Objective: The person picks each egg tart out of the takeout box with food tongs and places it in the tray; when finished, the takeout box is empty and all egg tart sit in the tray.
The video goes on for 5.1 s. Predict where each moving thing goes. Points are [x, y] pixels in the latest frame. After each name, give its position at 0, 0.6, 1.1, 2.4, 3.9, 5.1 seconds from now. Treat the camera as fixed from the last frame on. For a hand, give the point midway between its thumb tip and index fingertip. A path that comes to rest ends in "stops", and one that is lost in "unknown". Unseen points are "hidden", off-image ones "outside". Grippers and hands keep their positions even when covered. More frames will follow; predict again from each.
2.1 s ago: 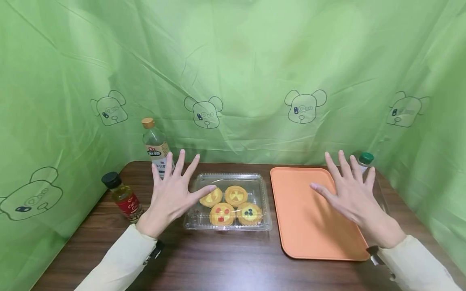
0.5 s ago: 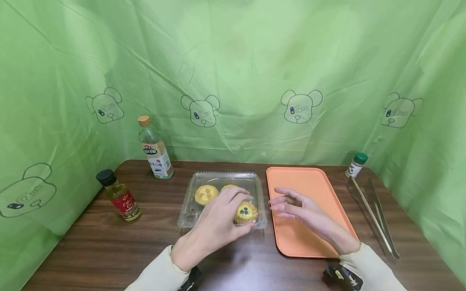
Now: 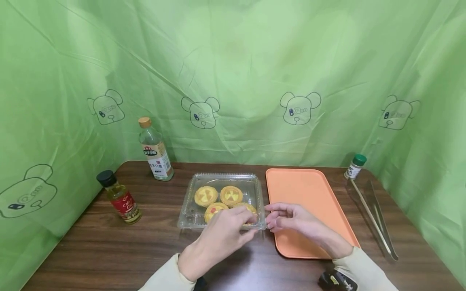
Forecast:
left hand: [255, 230] [254, 231] [256, 229] [253, 225] [253, 223] [206, 204]
right hand: [269, 217] [265, 231] [264, 232] [263, 234] [263, 233] [262, 216]

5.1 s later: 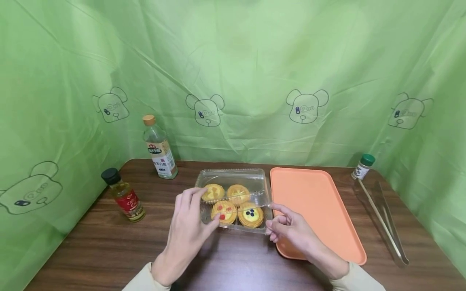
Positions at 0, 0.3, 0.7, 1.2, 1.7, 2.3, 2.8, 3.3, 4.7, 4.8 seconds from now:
left hand: [210, 204] [199, 200] [199, 207] [197, 209] [195, 211] [190, 211] [191, 206] [188, 189] [196, 145] [197, 146]
right hand: [267, 216] [268, 215] [269, 214] [268, 215] [268, 215] [267, 215] [269, 214] [268, 214] [273, 235] [273, 235]

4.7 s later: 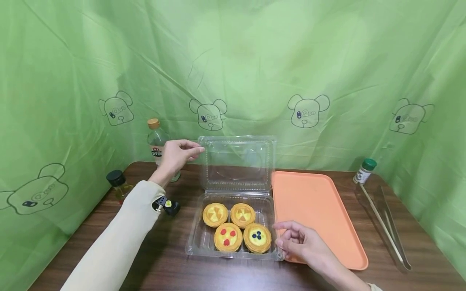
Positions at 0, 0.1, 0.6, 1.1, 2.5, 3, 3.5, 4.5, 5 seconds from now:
left hand: [199, 148] [200, 149] [202, 159] [203, 167] [196, 184] [198, 197] [200, 201] stops
right hand: [275, 238] [275, 238] [275, 240] [274, 241] [270, 238] [270, 238] [271, 238] [320, 197] [378, 186]

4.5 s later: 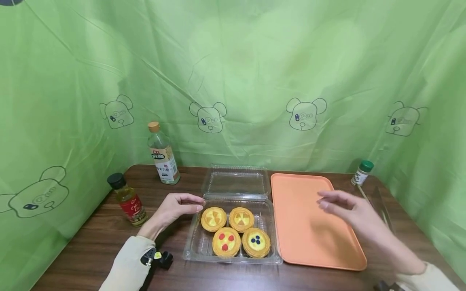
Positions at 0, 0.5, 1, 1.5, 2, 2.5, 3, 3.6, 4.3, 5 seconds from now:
metal food tongs: [377, 209] [377, 209] [377, 209] [379, 223] [380, 213] [367, 202] [318, 193] [274, 198] [248, 208] [242, 210]
right hand: [321, 200] [377, 188] [387, 208] [385, 218] [391, 216] [379, 204] [336, 198] [286, 203] [258, 211] [250, 214]

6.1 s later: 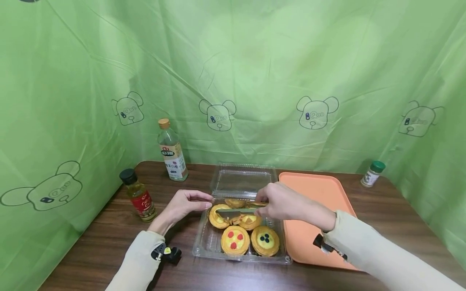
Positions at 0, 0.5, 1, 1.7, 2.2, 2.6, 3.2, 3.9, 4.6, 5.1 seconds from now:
metal food tongs: [254, 209] [257, 206] [253, 202] [257, 205] [253, 205] [253, 208] [258, 206] [280, 190] [319, 181] [326, 181]
egg tart with yellow fruit: [221, 217] [221, 217] [221, 217] [221, 217] [221, 217] [220, 219] [224, 214] [246, 192] [281, 173] [291, 171]
right hand: [255, 214] [256, 208] [253, 204] [256, 205] [254, 208] [254, 212] [259, 208] [287, 195] [321, 183] [326, 180]

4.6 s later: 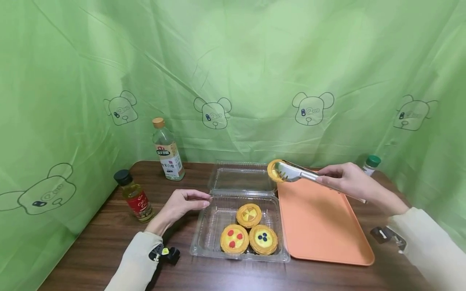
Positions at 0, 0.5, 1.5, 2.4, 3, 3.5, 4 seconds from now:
metal food tongs: [315, 178] [322, 178] [322, 179] [314, 182] [294, 201] [288, 209] [286, 211]
egg tart with yellow fruit: [277, 171] [288, 168] [288, 173] stops
right hand: [318, 179] [323, 177] [323, 178] [317, 184] [299, 205] [291, 211] [286, 214]

